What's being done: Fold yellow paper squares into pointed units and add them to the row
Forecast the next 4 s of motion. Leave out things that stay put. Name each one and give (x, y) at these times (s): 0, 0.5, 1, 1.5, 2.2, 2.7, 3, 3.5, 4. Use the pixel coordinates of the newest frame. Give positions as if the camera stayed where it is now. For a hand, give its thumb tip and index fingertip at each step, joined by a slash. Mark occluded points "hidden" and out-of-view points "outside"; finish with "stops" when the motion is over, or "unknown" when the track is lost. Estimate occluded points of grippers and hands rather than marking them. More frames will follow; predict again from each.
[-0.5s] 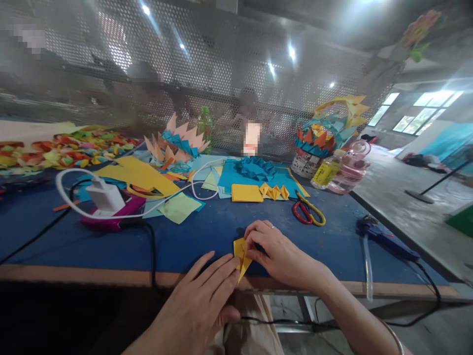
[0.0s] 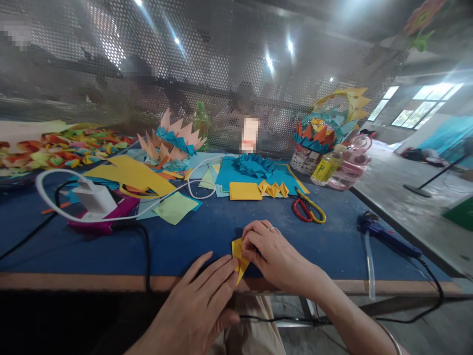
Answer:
left hand: (258, 304)/(260, 278) (255, 304)/(262, 280) (260, 313)/(262, 279) (264, 317)/(262, 278) (261, 321)/(258, 284) (257, 330)/(255, 291) (256, 309)/(260, 273) (249, 285)/(263, 274) (257, 272)/(264, 259)
right hand: (264, 249)/(264, 254) (264, 251)/(265, 256) (265, 252)/(268, 234) (275, 239)/(268, 232) (259, 254)/(265, 226) (276, 243)/(264, 224) (275, 232)/(261, 228) (259, 240)/(263, 240) (275, 246)/(270, 243)

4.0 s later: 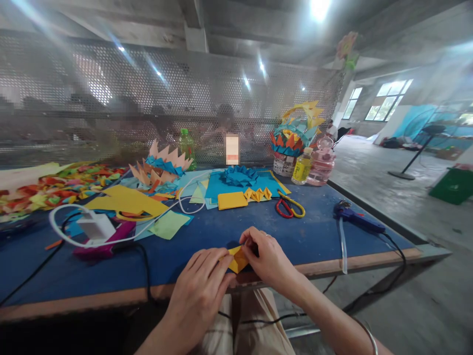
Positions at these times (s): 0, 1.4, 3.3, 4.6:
left hand: (246, 270)/(252, 258) (248, 264)/(253, 271) (242, 259)/(249, 253) (247, 280)/(262, 262)
right hand: (264, 247)/(258, 244) (267, 263)/(264, 267) (273, 256)/(270, 256) (267, 246)/(259, 245)

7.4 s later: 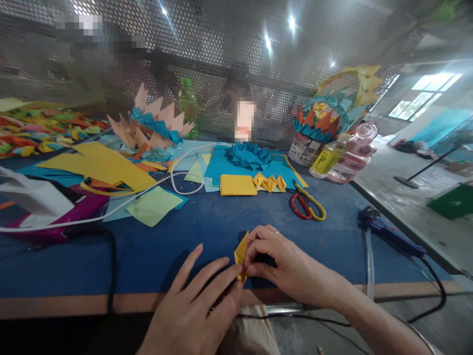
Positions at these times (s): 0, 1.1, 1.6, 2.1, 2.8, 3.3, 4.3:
yellow pointed folded paper unit: (242, 256) (246, 254) (247, 253) (246, 251) (242, 249) (241, 249) (235, 243)
right hand: (262, 268)/(265, 270) (266, 267)/(268, 255) (262, 265)/(268, 253) (273, 253)/(264, 251) (260, 253)/(263, 244) (268, 244)/(258, 234) (247, 229)/(248, 221)

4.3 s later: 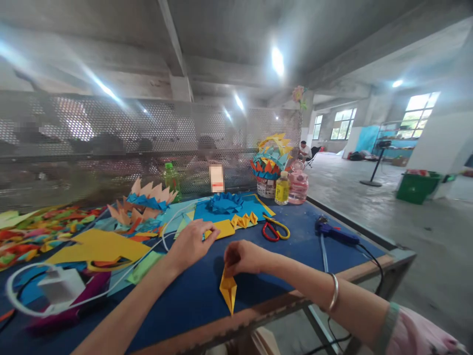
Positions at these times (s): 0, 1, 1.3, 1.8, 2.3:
yellow pointed folded paper unit: (228, 289) (235, 225) hidden hidden hidden
yellow paper sheet: (222, 229) (222, 229) (214, 236) (207, 239) (208, 239)
left hand: (237, 232)/(234, 230) (224, 232)/(222, 226) (219, 229)/(217, 223) (219, 227)/(217, 221) unknown
right hand: (236, 271)/(237, 265) (243, 219)/(243, 213) (235, 228)/(235, 221) (231, 240)/(229, 232) (232, 233)/(232, 227)

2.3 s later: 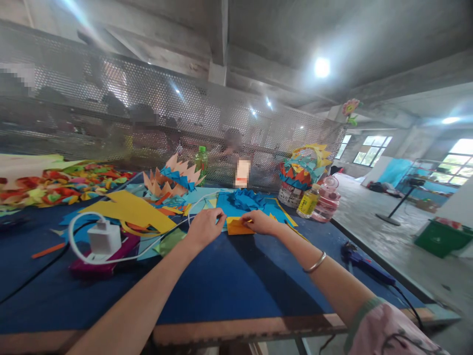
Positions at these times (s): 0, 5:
yellow paper sheet: (239, 226) (247, 276)
right hand: (254, 226)/(254, 219) (278, 296)/(264, 297)

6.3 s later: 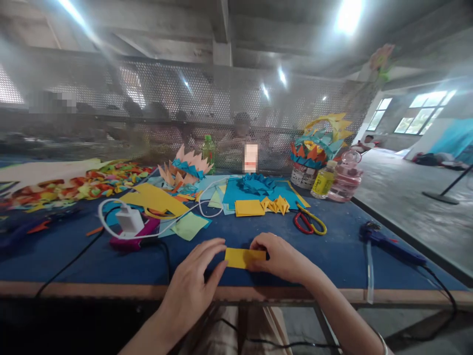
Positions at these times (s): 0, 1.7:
yellow paper sheet: (245, 258) (236, 190)
right hand: (269, 266)/(268, 253) (261, 188)/(260, 185)

